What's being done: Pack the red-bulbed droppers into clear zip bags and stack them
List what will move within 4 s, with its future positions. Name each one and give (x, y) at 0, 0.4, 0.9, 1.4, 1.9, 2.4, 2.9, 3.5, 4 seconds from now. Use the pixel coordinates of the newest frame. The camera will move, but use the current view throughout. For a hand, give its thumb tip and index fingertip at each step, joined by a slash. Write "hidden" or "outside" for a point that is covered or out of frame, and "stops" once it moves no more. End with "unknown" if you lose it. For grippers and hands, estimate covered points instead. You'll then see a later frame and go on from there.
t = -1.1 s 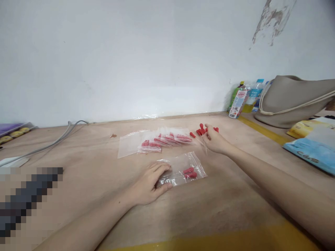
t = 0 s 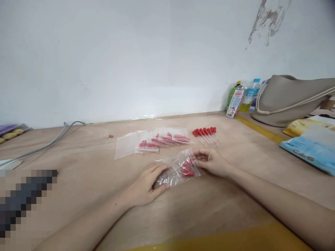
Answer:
red-bulbed dropper: (199, 137) (199, 137) (198, 137) (205, 145) (193, 157) (181, 166) stops
red-bulbed dropper: hidden hidden hidden hidden (201, 136) (201, 136) (201, 136) (203, 131) (203, 147)
right hand: (191, 163)/(189, 159) (192, 162)/(191, 166) (196, 138)/(198, 139) (201, 144)/(208, 133) (197, 153)/(201, 150) (190, 163)/(190, 159) (201, 144)/(201, 144) (203, 131)/(205, 135) (200, 144)/(205, 140)

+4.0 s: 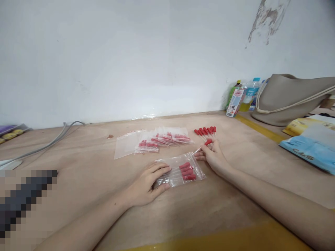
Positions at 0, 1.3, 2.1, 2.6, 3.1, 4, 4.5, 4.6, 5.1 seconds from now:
clear zip bag: (179, 169) (180, 170) (195, 127) (181, 135) stops
clear zip bag: (128, 145) (128, 145) (128, 144) (114, 170) (171, 173) (177, 169) stops
red-bulbed dropper: (203, 147) (176, 163) hidden hidden hidden hidden hidden hidden hidden
red-bulbed dropper: (200, 136) (200, 136) (200, 136) (200, 136) (199, 137) (202, 148) (193, 166) (192, 167) (188, 170)
left hand: (168, 185)/(173, 169) (168, 185)/(173, 168) (135, 151)/(133, 145) (140, 171)/(131, 175) (176, 204)/(175, 192) (164, 181)/(173, 173) (165, 181)/(173, 167) stops
right hand: (200, 144)/(205, 140) (189, 151)/(189, 152) (205, 123)/(203, 122) (190, 136)/(193, 145) (199, 136)/(200, 140) (197, 148)/(205, 136) (200, 166)/(201, 161) (199, 168)/(201, 163) (195, 172)/(198, 170)

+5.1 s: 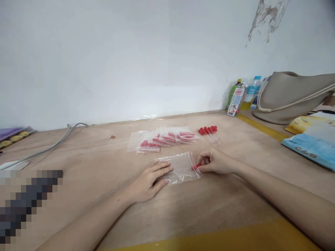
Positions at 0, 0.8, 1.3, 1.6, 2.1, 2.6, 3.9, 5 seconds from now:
red-bulbed dropper: (189, 169) (181, 170) (183, 169) (183, 174) stops
red-bulbed dropper: (204, 136) (204, 136) (204, 136) (204, 136) (204, 136) (204, 131) (200, 153) (186, 170)
right hand: (196, 171)/(199, 169) (186, 166)/(193, 167) (188, 162)/(194, 164) (192, 159)/(196, 161) (207, 136)/(207, 138) (203, 131)/(205, 137) (203, 148)/(206, 147) (194, 164)/(197, 170)

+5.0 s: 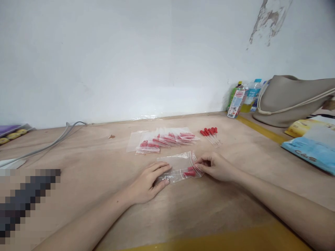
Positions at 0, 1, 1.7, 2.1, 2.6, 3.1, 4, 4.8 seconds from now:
red-bulbed dropper: (206, 137) (205, 137) (216, 143) (208, 148) (208, 152) (193, 162) (180, 168) (180, 168)
right hand: (194, 166)/(197, 171) (210, 140)/(213, 142) (216, 130)/(218, 133) (202, 147)/(205, 148) (216, 157)/(214, 158) (200, 163)/(196, 162) (192, 155)/(190, 160) (210, 145)/(213, 151)

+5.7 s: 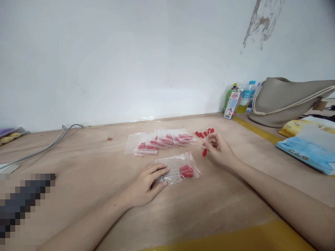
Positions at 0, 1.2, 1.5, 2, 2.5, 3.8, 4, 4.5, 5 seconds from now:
red-bulbed dropper: (206, 146) (191, 161) (182, 164) (177, 165) stops
red-bulbed dropper: (200, 137) (200, 137) (200, 137) (200, 137) (202, 138) (206, 136) (217, 142) (207, 144) (199, 155)
right hand: (205, 142)/(207, 140) (200, 160)/(194, 160) (189, 161)/(189, 158) (187, 162)/(186, 162) (206, 143)/(210, 145) (220, 128)/(220, 131) (223, 124)/(226, 130) (205, 145)/(204, 150) (201, 155)/(196, 156)

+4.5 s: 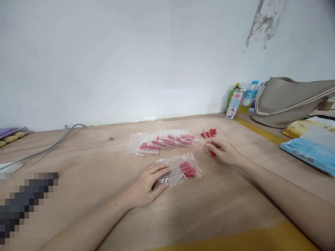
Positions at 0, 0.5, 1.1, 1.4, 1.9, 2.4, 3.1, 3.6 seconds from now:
red-bulbed dropper: (209, 144) (201, 156) (188, 157) (184, 159) (179, 164) (178, 164) hidden hidden
right hand: (207, 145)/(206, 151) (202, 156)/(197, 156) (197, 155)/(197, 150) (191, 157)/(192, 155) (187, 158)/(185, 161) (185, 161)/(181, 163) (196, 170)/(194, 169) (192, 169)/(193, 163)

